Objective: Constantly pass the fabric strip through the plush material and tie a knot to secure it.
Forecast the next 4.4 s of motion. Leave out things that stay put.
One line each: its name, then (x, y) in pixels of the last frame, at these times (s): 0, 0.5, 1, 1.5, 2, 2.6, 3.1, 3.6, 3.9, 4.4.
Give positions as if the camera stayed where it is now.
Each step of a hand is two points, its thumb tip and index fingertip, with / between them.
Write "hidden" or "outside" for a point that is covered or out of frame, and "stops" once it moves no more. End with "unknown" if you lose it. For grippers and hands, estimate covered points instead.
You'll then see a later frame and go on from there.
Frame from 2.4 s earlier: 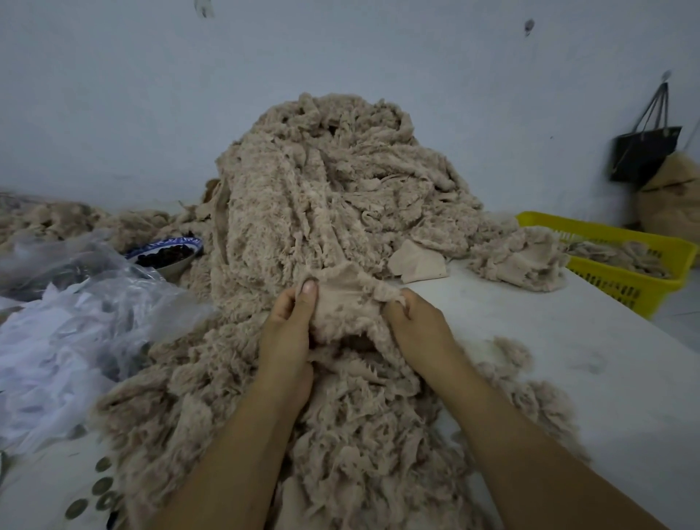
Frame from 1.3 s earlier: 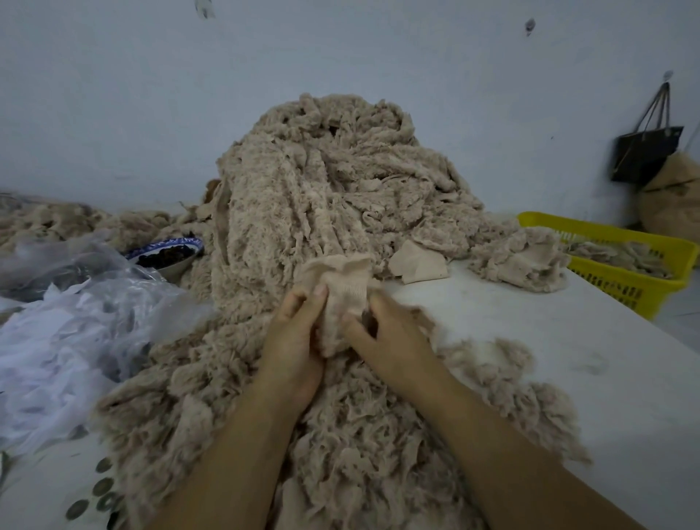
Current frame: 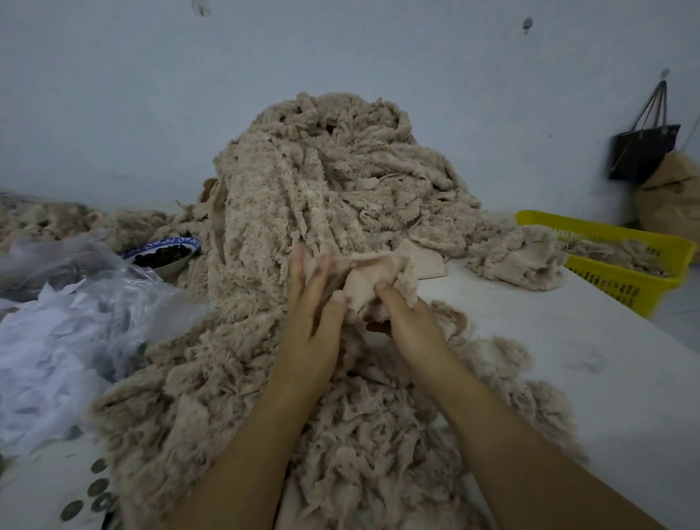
beige plush fabric piece: (370, 284) (353, 318) (381, 306) (362, 312) (366, 323) (381, 327) (369, 322) (375, 328) (323, 294) (330, 301)
left hand: (342, 290)/(339, 251) (322, 285)/(338, 313) (306, 278)/(317, 292) (347, 289)/(361, 319) (350, 297)/(373, 321) (367, 299)/(385, 307) (354, 304)/(374, 321) (357, 303)/(367, 331) (270, 279)/(314, 269) (242, 287)/(276, 270)
right hand: (375, 278)/(358, 287) (353, 311)/(344, 320) (398, 274)/(382, 275) (396, 258)/(371, 277) (383, 278)/(373, 295) (417, 270)/(409, 295) (396, 261)/(364, 289) (411, 265)/(397, 304) (395, 261)/(355, 289) (382, 280)/(370, 300)

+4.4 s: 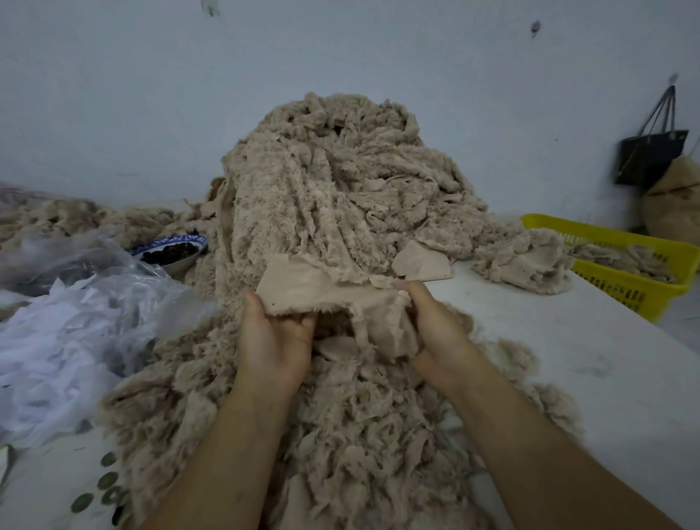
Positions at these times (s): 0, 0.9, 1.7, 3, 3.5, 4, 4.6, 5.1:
beige plush fabric piece: (339, 301) (355, 317) (342, 352) (521, 242) stops
beige plush fabric piece: hidden hidden hidden (375, 306) (363, 335) (328, 305) (338, 297) (360, 307)
left hand: (251, 286)/(285, 270) (348, 293)/(343, 281) (342, 300)/(371, 315) (402, 323)/(395, 313) (351, 310)/(378, 310) (299, 283)/(335, 273) (261, 287)/(285, 269) (359, 292)/(366, 292)
right hand: (391, 281)/(378, 300) (390, 275)/(382, 302) (338, 313)/(327, 302) (388, 273)/(382, 279) (369, 286)/(360, 302) (437, 252)/(427, 301) (385, 283)/(364, 289) (373, 277)/(358, 279)

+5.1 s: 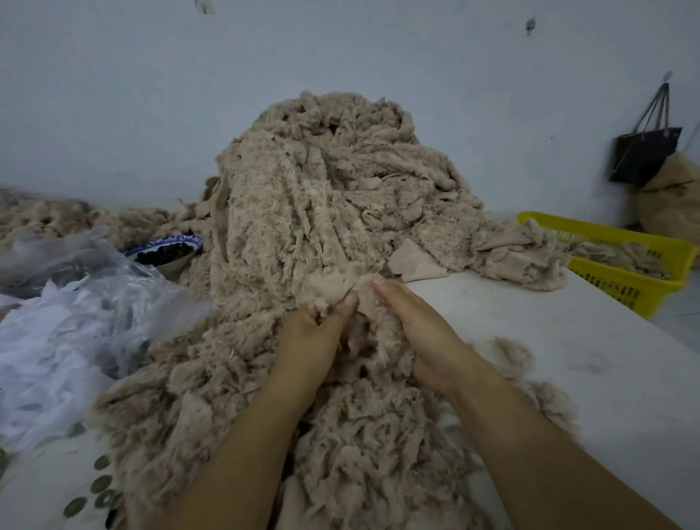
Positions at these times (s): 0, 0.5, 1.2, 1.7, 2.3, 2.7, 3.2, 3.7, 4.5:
beige plush fabric piece: (355, 306) (349, 305) (352, 306) (368, 322) (366, 317) (370, 332) (357, 337) (342, 308) (342, 313)
left hand: (354, 291)/(361, 291) (314, 278)/(317, 290) (326, 282)/(323, 307) (357, 310)/(382, 320) (345, 283)/(355, 289) (376, 312)/(380, 306) (342, 310)/(363, 301) (333, 288)/(332, 272) (346, 305)/(360, 304)
right hand: (368, 276)/(353, 278) (395, 264)/(399, 301) (393, 279)/(395, 297) (397, 271)/(382, 281) (393, 264)/(379, 304) (402, 266)/(426, 313) (418, 264)/(414, 316) (404, 259)/(373, 298) (414, 266)/(411, 304)

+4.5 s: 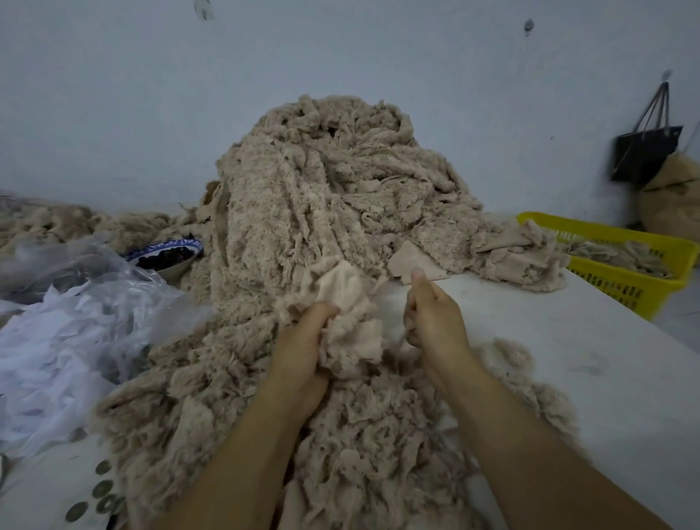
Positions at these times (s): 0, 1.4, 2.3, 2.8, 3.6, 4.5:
beige plush fabric piece: (341, 317) (331, 315) (360, 313) (361, 331) (381, 306) (563, 280)
left hand: (345, 309)/(359, 308) (314, 287)/(345, 282) (362, 295)/(352, 297) (343, 286)/(354, 290) (367, 288)/(376, 285) (340, 272)/(332, 284)
right hand: (414, 269)/(411, 307) (368, 279)/(368, 282) (359, 290)/(361, 288) (352, 304)/(339, 302) (385, 268)/(366, 271) (393, 295)/(383, 310)

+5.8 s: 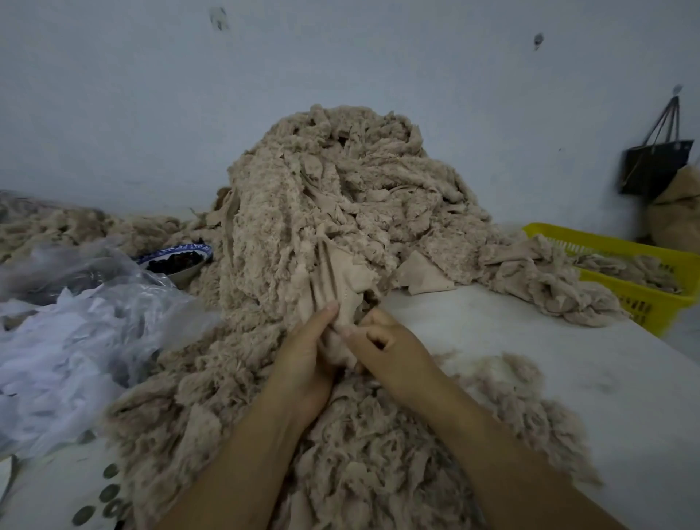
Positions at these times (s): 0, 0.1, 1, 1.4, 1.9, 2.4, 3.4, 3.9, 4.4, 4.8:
long beige plush fabric sheet: (334, 273) (337, 277) (356, 270) (355, 269) (345, 271) (348, 271) (355, 272) (352, 275) (347, 265) (354, 269)
left hand: (343, 303)/(359, 309) (352, 306)/(364, 309) (378, 330)/(388, 345) (332, 270)/(351, 282) (312, 267)/(329, 274) (333, 286)/(367, 296) (336, 299)/(352, 289) (341, 295)/(341, 297) (298, 280)/(345, 285) (341, 298)/(357, 294)
right hand: (341, 325)/(361, 360) (356, 303)/(363, 332) (375, 298)/(375, 331) (352, 320)/(378, 351) (364, 319)/(387, 345) (350, 316)/(350, 349) (384, 304)/(362, 309) (369, 328)/(390, 350) (365, 316)/(367, 346) (403, 282)/(383, 287)

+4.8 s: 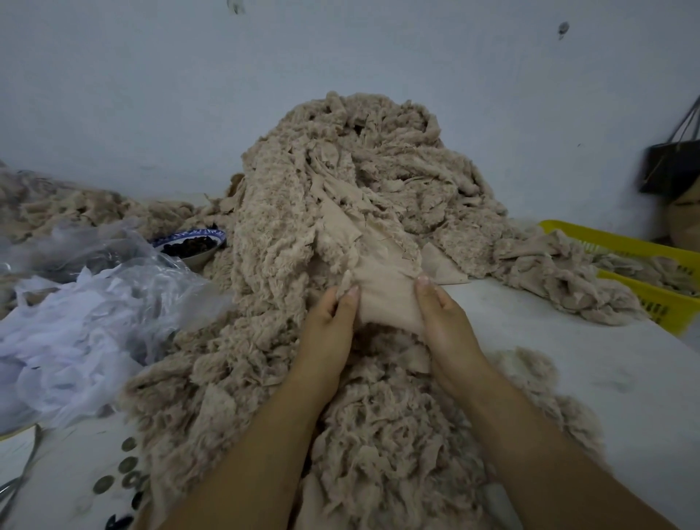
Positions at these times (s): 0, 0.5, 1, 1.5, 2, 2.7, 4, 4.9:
long beige plush fabric sheet: (370, 257) (358, 254) (359, 238) (363, 241) (363, 261) (363, 260) (354, 259) (360, 256)
left hand: (355, 285)/(371, 282) (286, 280)/(296, 275) (374, 273)/(382, 264) (362, 264)/(361, 290) (427, 335)/(404, 354) (395, 292)/(412, 309) (345, 300)/(349, 311) (371, 293)/(386, 285)
right hand: (417, 272)/(396, 276) (369, 317)/(387, 343) (380, 314)/(382, 337) (395, 306)/(396, 339) (448, 261)/(400, 281) (397, 295)/(384, 306) (422, 271)/(422, 306) (385, 299)/(373, 310)

